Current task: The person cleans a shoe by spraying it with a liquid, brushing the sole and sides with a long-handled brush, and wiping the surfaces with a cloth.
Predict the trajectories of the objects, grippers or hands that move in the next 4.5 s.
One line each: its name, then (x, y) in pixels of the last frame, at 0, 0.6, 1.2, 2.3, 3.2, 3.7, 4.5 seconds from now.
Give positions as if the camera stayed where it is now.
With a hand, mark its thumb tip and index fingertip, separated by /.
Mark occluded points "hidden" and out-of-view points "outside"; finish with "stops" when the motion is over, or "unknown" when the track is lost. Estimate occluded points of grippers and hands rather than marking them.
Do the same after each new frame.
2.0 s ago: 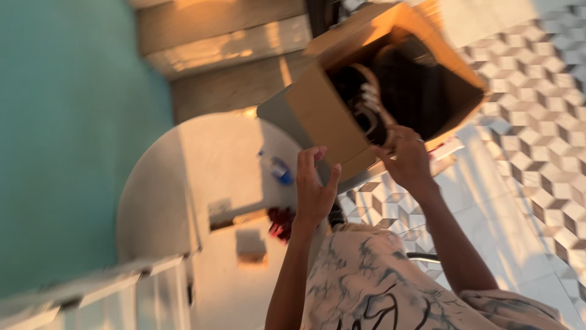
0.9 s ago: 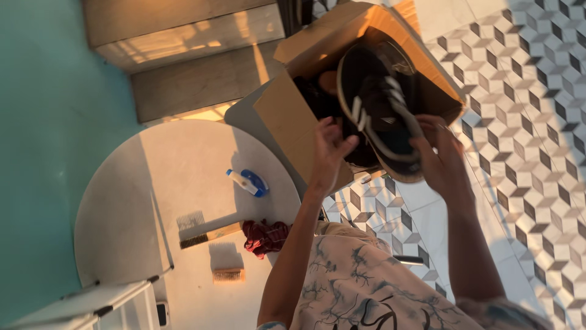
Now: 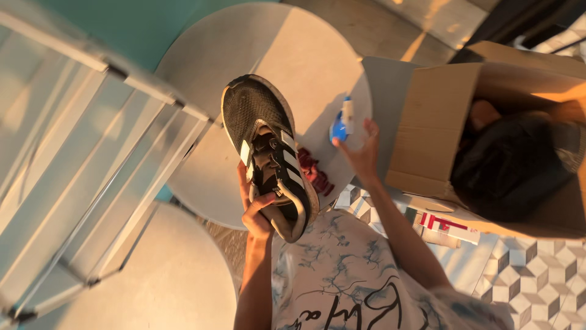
black sneaker with white stripes: (270, 156) (258, 162) (253, 140) (298, 151) (273, 110) (269, 120) (273, 175)
blue spray bottle with white trigger: (342, 124) (328, 147) (224, 244) (244, 257) (324, 223) (350, 220) (337, 176)
left hand: (270, 198)/(249, 157) (257, 190)/(242, 159) (262, 170)/(230, 138) (309, 184)/(264, 152) (293, 111)/(259, 121) (272, 121)/(263, 130) (249, 205)/(252, 169)
right hand: (336, 140)/(368, 119) (351, 121)/(355, 117) (297, 191)/(299, 188) (295, 160)/(300, 148) (305, 184)/(317, 179) (326, 176)/(338, 180) (334, 148)/(336, 145)

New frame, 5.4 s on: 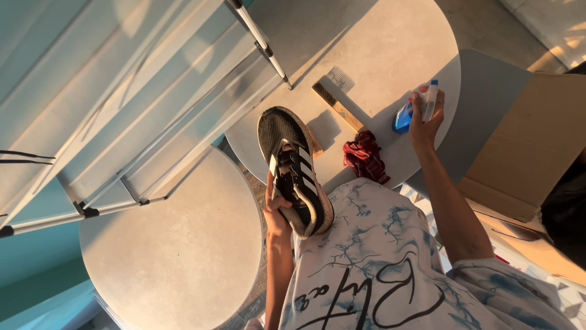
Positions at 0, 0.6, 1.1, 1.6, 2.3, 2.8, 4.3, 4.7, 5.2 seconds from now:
black sneaker with white stripes: (293, 170) (293, 169) (283, 170) (274, 161) (285, 143) (304, 157) (318, 159) stops
long-handled wooden brush: (341, 108) (341, 108) (335, 104) (339, 97) (308, 178) (336, 162) (347, 163) (354, 145) (338, 177)
left hand: (285, 203)/(276, 166) (284, 202)/(275, 165) (276, 205)/(265, 169) (252, 183)/(256, 156) (260, 148)/(270, 120) (280, 152)/(296, 128) (305, 179)/(305, 141) (306, 180)/(306, 142) (304, 176)/(299, 141)
right hand: (415, 93)/(421, 92) (376, 153)/(392, 144) (343, 123)/(352, 110) (355, 115)/(362, 107) (333, 199)/(342, 184) (357, 175)/(371, 158) (364, 172)/(379, 153) (365, 158)/(386, 143) (354, 187)/(369, 168)

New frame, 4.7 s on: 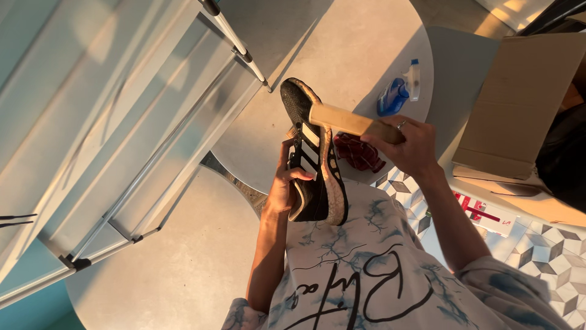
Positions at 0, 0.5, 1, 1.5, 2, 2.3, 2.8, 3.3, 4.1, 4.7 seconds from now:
black sneaker with white stripes: (314, 152) (312, 150) (314, 151) (316, 153) (319, 154) (320, 157) (317, 153) (318, 155) (325, 158) (328, 160)
long-handled wooden brush: (355, 124) (346, 159) (351, 127) (355, 151) (361, 128) (358, 140) (357, 130) (359, 145) (369, 106) (374, 120)
left hand: (307, 175)/(299, 138) (305, 171)/(292, 137) (309, 176)/(299, 139) (307, 175)/(298, 139) (307, 177)/(301, 141) (293, 171)/(302, 138) (309, 171)/(303, 136) (311, 176)/(303, 139) (317, 187)/(312, 142) (322, 187)/(320, 146)
right hand: (363, 139)/(380, 121) (358, 170)/(368, 149) (359, 143)/(377, 122) (364, 163)/(373, 141) (366, 140)/(380, 119) (366, 153)/(379, 132) (364, 143)/(379, 125) (366, 156)/(377, 135) (375, 124)/(393, 111) (378, 135)/(396, 119)

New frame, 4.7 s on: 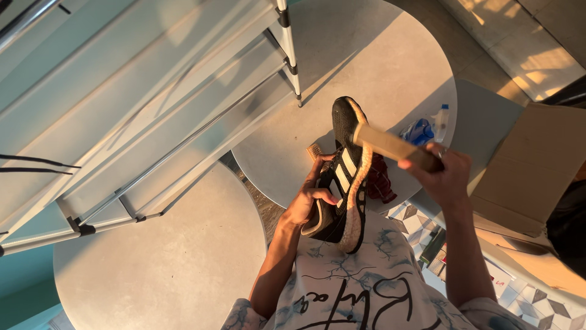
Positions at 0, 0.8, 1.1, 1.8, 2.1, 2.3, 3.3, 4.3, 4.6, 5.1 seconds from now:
black sneaker with white stripes: (345, 176) (345, 178) (343, 174) (343, 175) (344, 172) (345, 169) (343, 141) (327, 133) stops
long-handled wooden brush: (398, 148) (406, 132) (394, 136) (393, 142) (392, 146) (402, 117) (448, 126) (383, 156) (380, 157) (375, 165)
left hand: (335, 201)/(341, 161) (331, 205)/(334, 160) (330, 198)/(333, 155) (331, 201)/(333, 155) (330, 201)/(331, 153) (333, 201)/(332, 152) (377, 180)/(377, 135) (330, 170)/(319, 169) (335, 170)/(317, 173) (330, 171)/(311, 174)
right hand: (399, 163)/(419, 152) (407, 148)/(432, 145) (398, 154)/(421, 147) (395, 157)/(415, 147) (393, 158)/(416, 149) (401, 140)/(425, 145) (388, 160)/(404, 154) (388, 176)/(401, 180) (387, 175)/(400, 175) (388, 182)/(394, 188)

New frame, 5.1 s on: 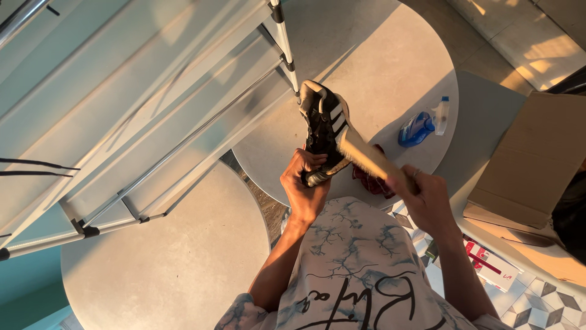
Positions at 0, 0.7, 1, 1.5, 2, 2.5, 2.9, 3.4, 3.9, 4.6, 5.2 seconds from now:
black sneaker with white stripes: (326, 130) (334, 137) (338, 137) (364, 148) (361, 141) stops
long-handled wooden brush: (375, 162) (387, 152) (392, 131) (423, 118) (421, 130) (389, 170) (381, 162) (371, 171) (396, 152) (395, 149) (381, 165)
left hand: (329, 169)/(310, 173) (329, 174)/(310, 178) (333, 176)/(305, 180) (336, 192)/(315, 183) (329, 191)/(336, 164) (347, 172)/(336, 158) (350, 180)/(333, 168) (351, 178)/(331, 171) (347, 181)/(328, 174) (344, 180)/(324, 176) (346, 180)/(324, 180)
right hand: (388, 179)/(395, 185) (396, 166)/(399, 163) (403, 144)/(404, 151) (396, 127)/(393, 119) (388, 134)/(390, 125) (393, 183)/(390, 182) (389, 180)/(395, 166) (379, 190)/(390, 167) (399, 171)/(412, 158) (394, 164)/(413, 153) (386, 182)/(402, 166)

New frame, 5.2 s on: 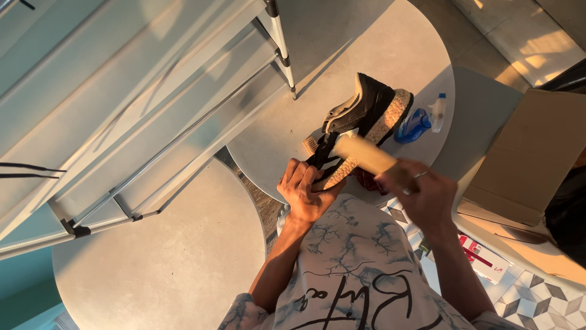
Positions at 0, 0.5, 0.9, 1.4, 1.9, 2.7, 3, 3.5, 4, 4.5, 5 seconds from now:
black sneaker with white stripes: (355, 134) (352, 139) (352, 140) (354, 137) (352, 140) (369, 147) (362, 147) (347, 149) (350, 145) (346, 145) (342, 150)
long-handled wooden brush: (376, 162) (409, 134) (413, 135) (383, 155) (412, 134) (450, 111) (427, 140) (400, 150) (377, 172) (403, 146) (393, 156)
left hand: (341, 178)/(320, 178) (338, 179)/(319, 180) (338, 182)/(319, 182) (341, 183)/(318, 184) (338, 182)/(317, 183) (345, 186)/(325, 175) (371, 179)/(334, 116) (368, 169)/(319, 118) (364, 169)/(319, 116) (365, 168)/(321, 117) (373, 164)/(322, 123)
right hand: (382, 180)/(398, 164) (408, 153)/(424, 147) (410, 151)/(430, 149) (385, 173)/(405, 158) (409, 150)/(428, 146) (394, 135)/(417, 123) (357, 169)/(390, 131) (398, 162)/(413, 163) (380, 187)/(400, 172) (401, 162)/(419, 156) (396, 172)/(412, 162)

